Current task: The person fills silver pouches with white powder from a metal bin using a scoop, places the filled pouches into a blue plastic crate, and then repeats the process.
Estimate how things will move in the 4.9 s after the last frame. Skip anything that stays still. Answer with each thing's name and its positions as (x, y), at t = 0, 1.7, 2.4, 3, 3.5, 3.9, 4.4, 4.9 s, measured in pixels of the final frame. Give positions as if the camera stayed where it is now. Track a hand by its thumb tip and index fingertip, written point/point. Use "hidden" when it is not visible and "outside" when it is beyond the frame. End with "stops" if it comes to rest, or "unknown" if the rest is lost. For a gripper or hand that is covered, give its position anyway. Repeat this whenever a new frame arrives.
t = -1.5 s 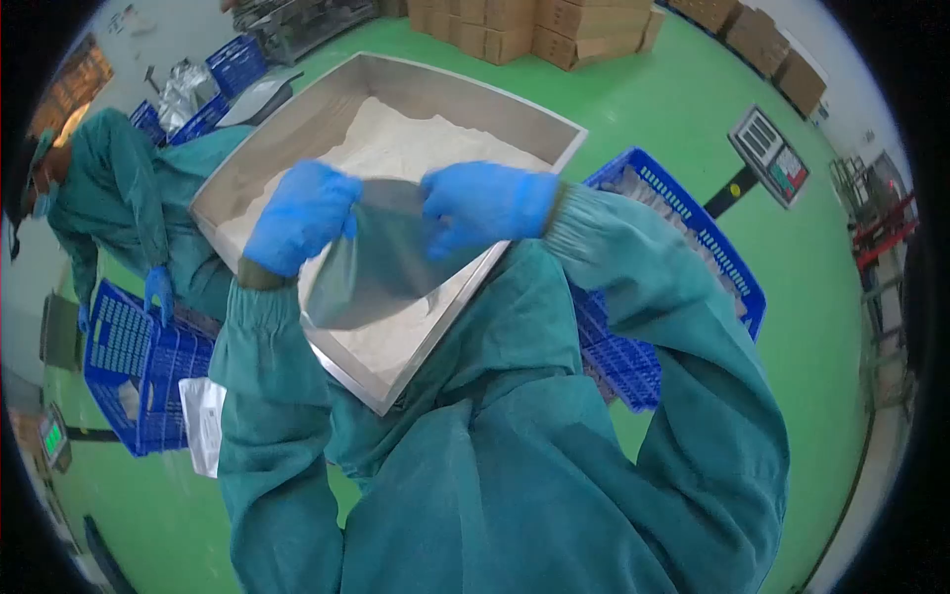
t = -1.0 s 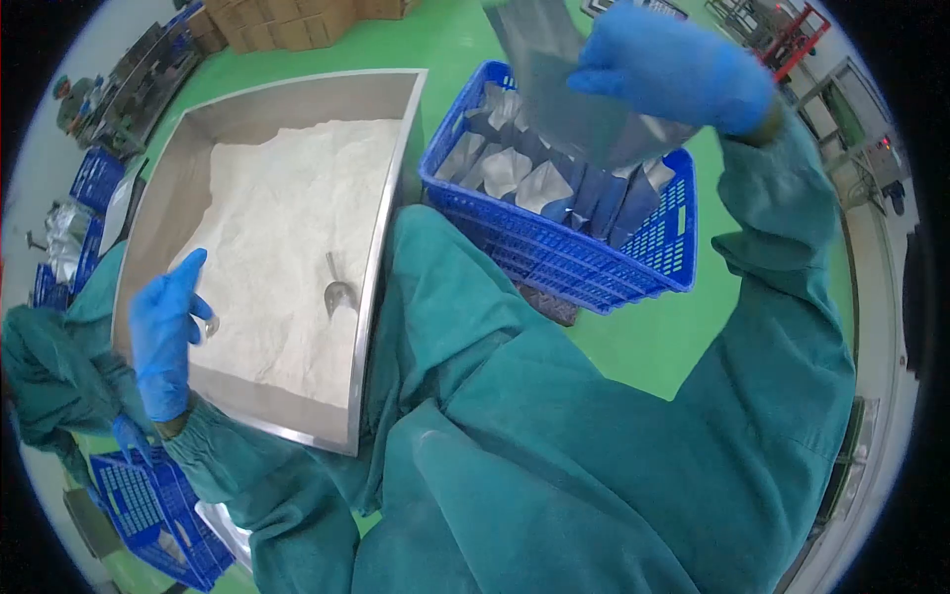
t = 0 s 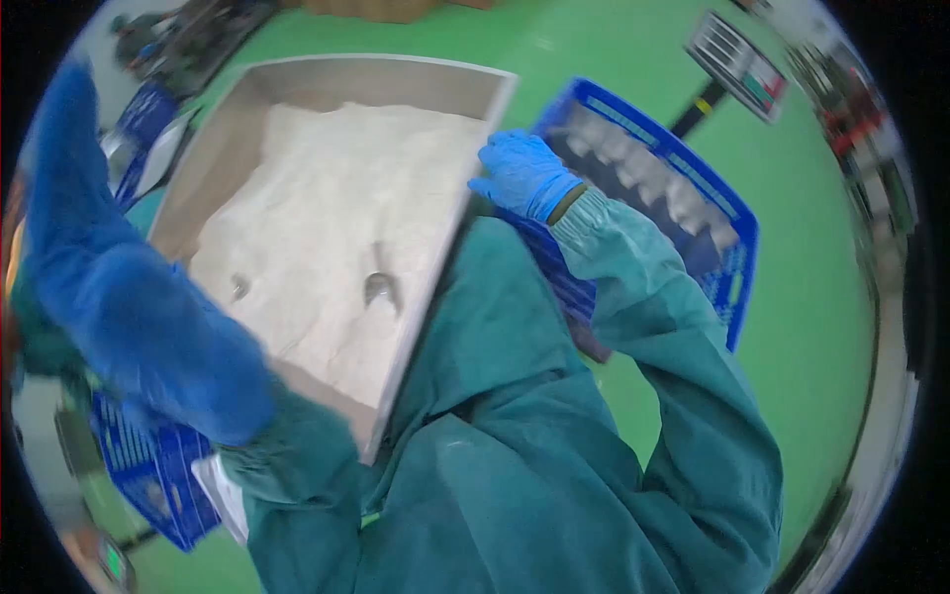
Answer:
left hand: (105, 221)/(73, 100) (104, 282)/(94, 269) (227, 331)/(233, 295) (141, 544)/(130, 414) (152, 481)/(137, 447) (273, 494)/(243, 499) (291, 515)/(288, 516) (254, 516)/(252, 519)
right hand: (478, 180)/(494, 161) (295, 280)/(291, 253) (296, 363)/(243, 326) (345, 244)/(317, 269) (703, 181)/(681, 186) (620, 263)/(624, 265) (640, 237)/(639, 235) (368, 192)/(367, 203)

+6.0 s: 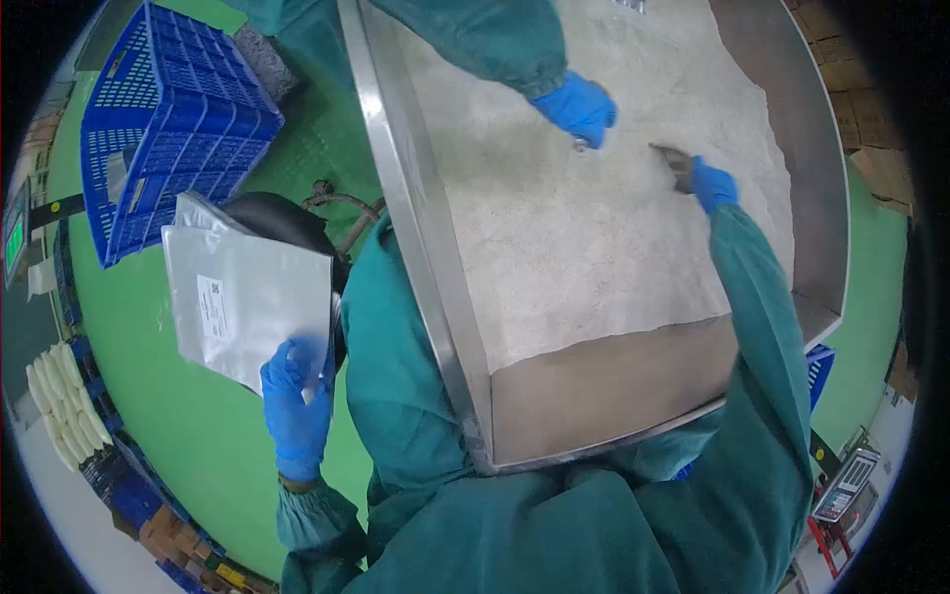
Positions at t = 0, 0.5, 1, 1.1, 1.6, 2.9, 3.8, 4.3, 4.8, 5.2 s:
silver foil pouch: (249, 309) (158, 369) (676, 284) (617, 238) (609, 252) (585, 223) (573, 203) (560, 178) (584, 211) (678, 397)
metal scoop: (675, 166) (533, 249) (675, 277) (699, 278) (745, 231) (685, 241) (569, 273) (656, 181) (618, 247) (618, 247)
left hand: (313, 368)/(300, 354) (150, 473)/(138, 458) (644, 338)/(622, 282) (645, 291)/(622, 253) (574, 200)/(566, 195) (553, 176)/(546, 173) (532, 169)/(527, 166) (541, 175)/(537, 175) (542, 191)/(524, 180) (528, 427)/(498, 417)
right hand: (682, 172)/(689, 172) (597, 261)/(593, 239) (730, 346)/(725, 322) (751, 345)/(748, 324) (807, 302)/(810, 291) (736, 305)/(731, 265) (605, 276)/(606, 264) (735, 232)/(734, 219) (625, 197)/(652, 203) (736, 387)/(734, 369)

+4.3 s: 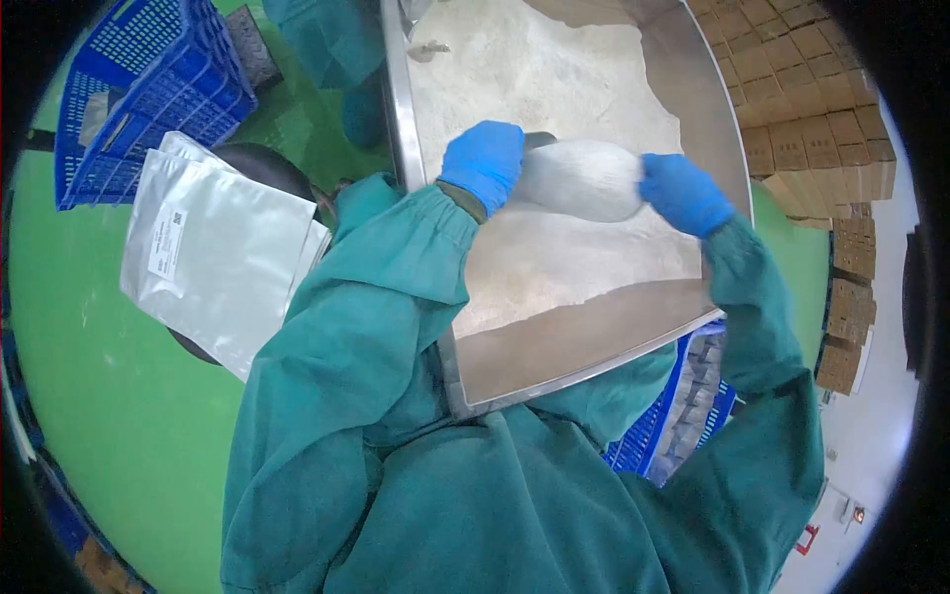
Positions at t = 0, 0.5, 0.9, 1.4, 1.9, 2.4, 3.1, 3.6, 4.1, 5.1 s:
silver foil pouch: (533, 144) (541, 172) (618, 255) (712, 430) (767, 576) (639, 459) (656, 472) stops
silver foil pouch: (217, 260) (217, 260) (217, 260) (217, 260) (217, 260) (217, 260) (217, 260) (218, 255) (219, 250) (364, 27)
metal scoop: (585, 180) (546, 241) stops
left hand: (514, 146)/(509, 149) (514, 158)/(500, 151) (530, 298)/(501, 297) (737, 378)/(726, 375) (816, 448)/(823, 376) (775, 261)/(752, 237) (750, 435)/(776, 390) unknown
right hand: (652, 182)/(650, 178) (569, 172)/(586, 184) (670, 298)/(666, 287) (761, 455)/(768, 426) (771, 563)/(770, 556) (644, 455)/(640, 460) (732, 457)/(728, 445) unknown

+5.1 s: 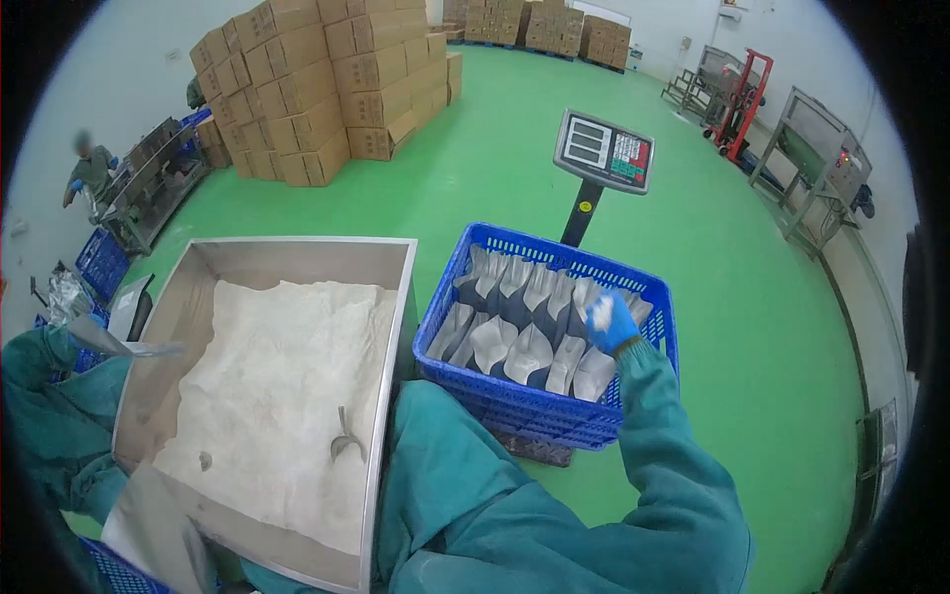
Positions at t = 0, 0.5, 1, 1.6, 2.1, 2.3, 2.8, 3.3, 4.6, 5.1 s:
silver foil pouch: (156, 535) (161, 486) (187, 445) (195, 454) (236, 506) (215, 512) (204, 483) (200, 508) (202, 518) (212, 501)
metal scoop: (346, 444) (346, 444) (316, 339) (351, 470) (304, 415) (278, 419) (285, 414) (292, 409) (282, 411) (343, 450)
left hand: outside/(154, 589) (170, 483)/(173, 482) (193, 466)/(191, 456) (206, 464)/(202, 457) (250, 467)/(253, 468) (233, 470)/(237, 472) (218, 472)/(221, 476) (224, 473)/(231, 475) (221, 477)/(227, 479) (231, 506)/(233, 511)
right hand: (604, 297)/(609, 303) (262, 436)/(275, 447) (308, 332)/(312, 327) (335, 447)/(337, 443) (276, 410)/(281, 400) (251, 427)/(255, 417) (353, 443)/(355, 440) (246, 418)/(251, 408) (225, 436)/(229, 424) (239, 452)/(253, 442)

